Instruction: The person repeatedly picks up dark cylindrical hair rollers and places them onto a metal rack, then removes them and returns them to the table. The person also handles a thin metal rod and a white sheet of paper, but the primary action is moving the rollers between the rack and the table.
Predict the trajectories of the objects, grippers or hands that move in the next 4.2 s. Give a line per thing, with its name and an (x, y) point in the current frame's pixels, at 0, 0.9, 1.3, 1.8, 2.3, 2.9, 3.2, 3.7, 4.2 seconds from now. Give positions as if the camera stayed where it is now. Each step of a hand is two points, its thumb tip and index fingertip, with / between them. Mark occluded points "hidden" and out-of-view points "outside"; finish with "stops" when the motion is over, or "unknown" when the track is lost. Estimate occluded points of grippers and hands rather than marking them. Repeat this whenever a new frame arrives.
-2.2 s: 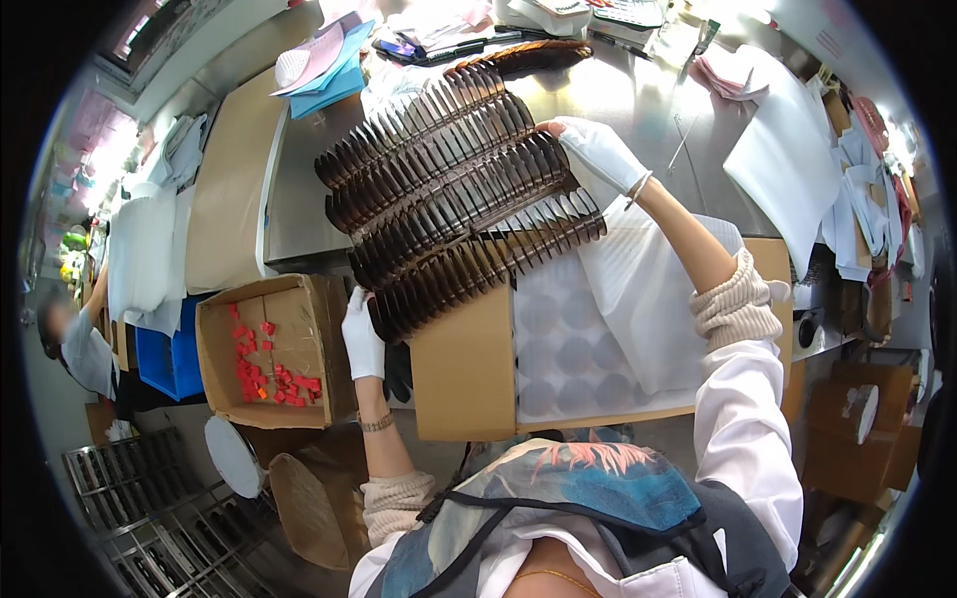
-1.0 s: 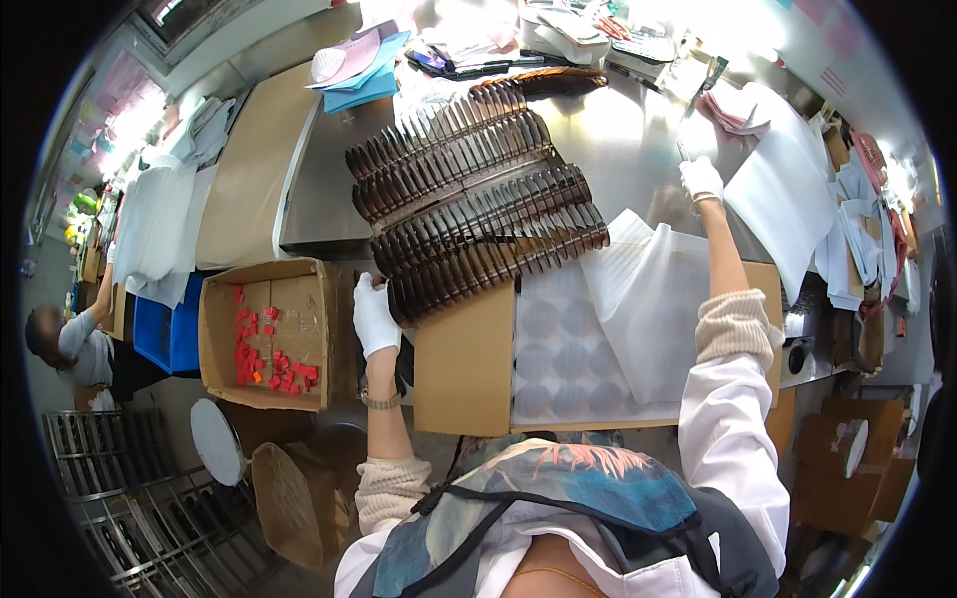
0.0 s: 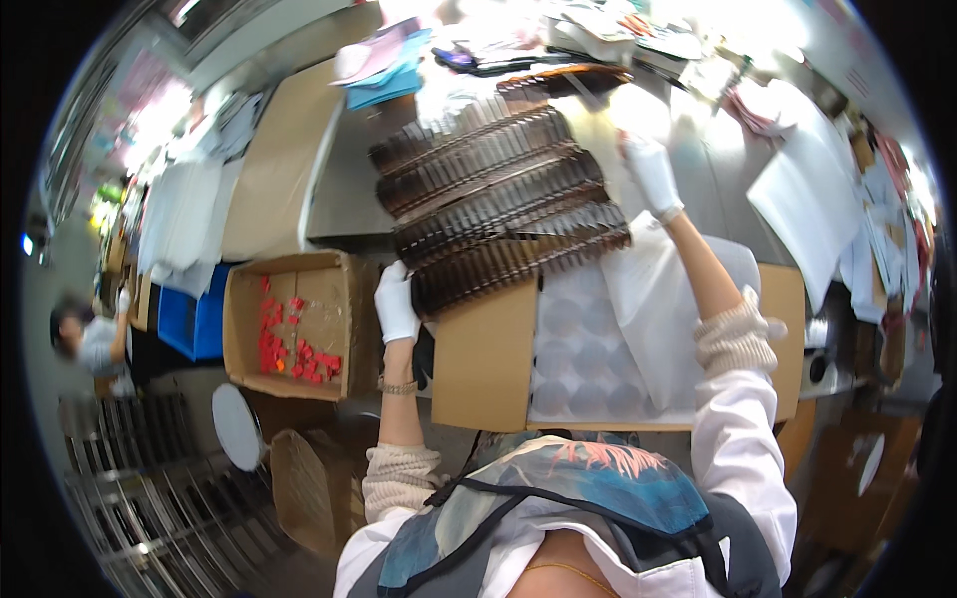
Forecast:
metal rack of dark lenses: (498, 206) (505, 186) (521, 189) (525, 186) (529, 184) (526, 185) (524, 186) (517, 191) (517, 192)
thin metal rod: (488, 176) (293, 242) (319, 237) (334, 238) (337, 231) (345, 225) (346, 225) (350, 223) (347, 217)
left hand: (413, 269)/(413, 257) (274, 249)/(287, 238) (320, 233)/(331, 225) (331, 236)/(339, 229) (337, 231)/(344, 224) (342, 223)/(353, 217) stops
right hand: (616, 140)/(614, 145) (549, 95)/(559, 78) (531, 95)/(547, 73) (540, 95)/(549, 72) (539, 91)/(550, 70) (540, 92)/(550, 73) (536, 94)/(549, 73) stops

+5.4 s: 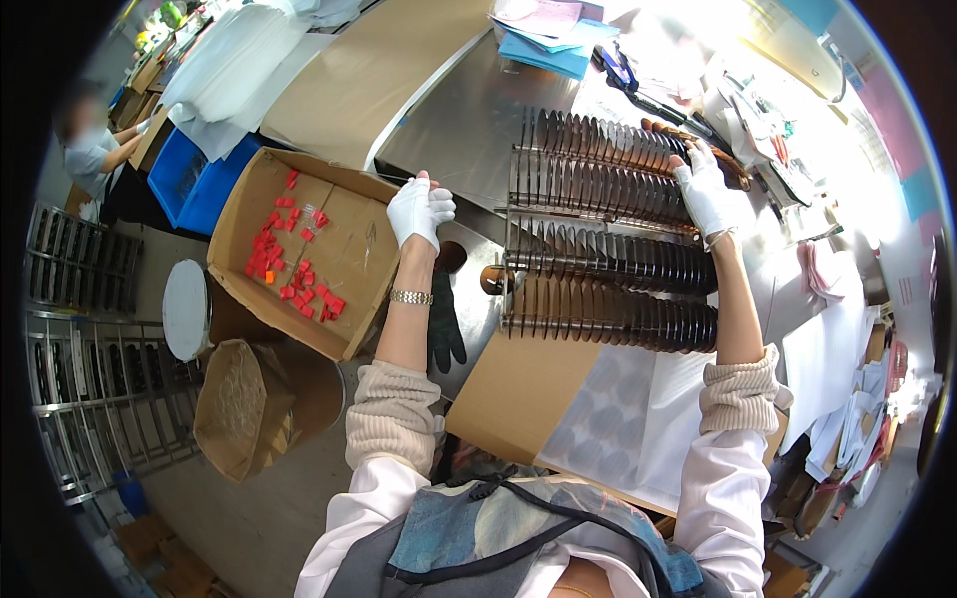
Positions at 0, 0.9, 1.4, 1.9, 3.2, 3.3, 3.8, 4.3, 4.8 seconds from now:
thin metal rod: (429, 182) (462, 200) hidden hidden hidden hidden hidden hidden hidden
thin metal rod: hidden hidden hidden hidden (764, 283) (769, 306) (790, 278) (780, 219) (761, 224)
left hand: (421, 173)/(430, 184) (437, 182)/(456, 191) (415, 190)/(425, 191) (485, 198)/(481, 190) (487, 201)/(483, 190) (494, 205)/(479, 196) (501, 204)/(490, 190) (512, 217)/(501, 196) (508, 207)/(506, 207)
right hand: (672, 157)/(690, 143) (677, 158)/(694, 139) (667, 152)/(681, 137) (726, 172)/(725, 171) (762, 294)/(762, 297) (766, 324)/(766, 325) (787, 280)/(788, 279) (778, 237)/(774, 230) (761, 250)/(757, 244)

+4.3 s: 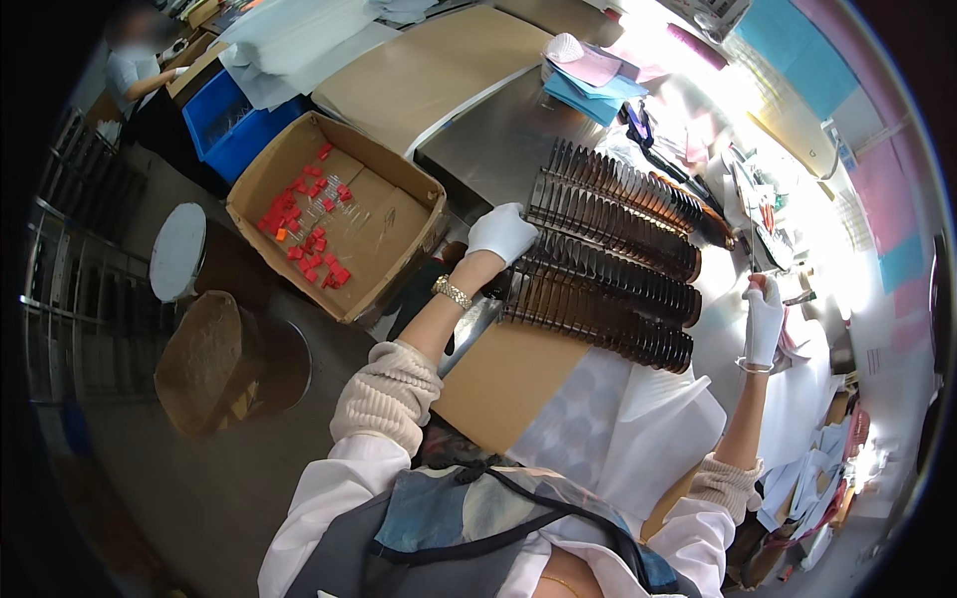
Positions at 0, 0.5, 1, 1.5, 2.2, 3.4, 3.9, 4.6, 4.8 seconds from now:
thin metal rod: (755, 269) (738, 267) (616, 197) (538, 202) (448, 137) (455, 147) (466, 142) (466, 153) (522, 180)
left hand: (524, 228)/(516, 209) (521, 220)/(518, 221) (526, 203)/(512, 185) (485, 151)/(508, 155) (434, 126)/(448, 131) (437, 134)/(447, 136) (453, 129)/(466, 135) (469, 148)/(476, 156) (513, 166)/(517, 176)
right hand: (752, 284)/(749, 278) (735, 288)/(732, 283) (648, 253)/(640, 249) (589, 248)/(578, 250) (665, 200)/(688, 188) unknown

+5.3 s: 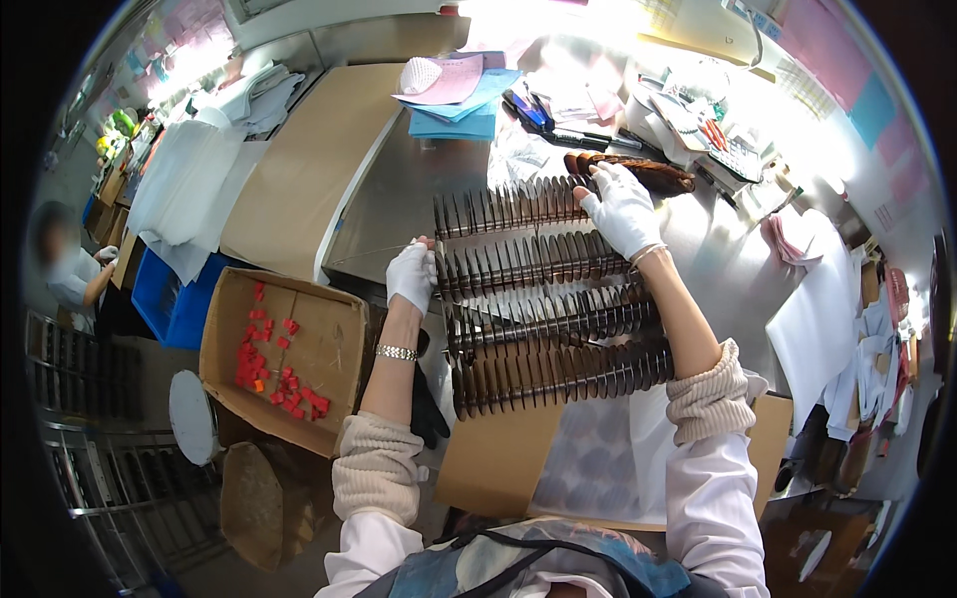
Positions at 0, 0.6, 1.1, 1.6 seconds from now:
left hand: (413, 234)/(424, 239) (382, 241)/(393, 241) (358, 242)/(374, 241) (413, 237)/(420, 245)
right hand: (579, 190)/(598, 170) (576, 190)/(594, 172) (598, 168)/(607, 157) (591, 157)/(591, 168)

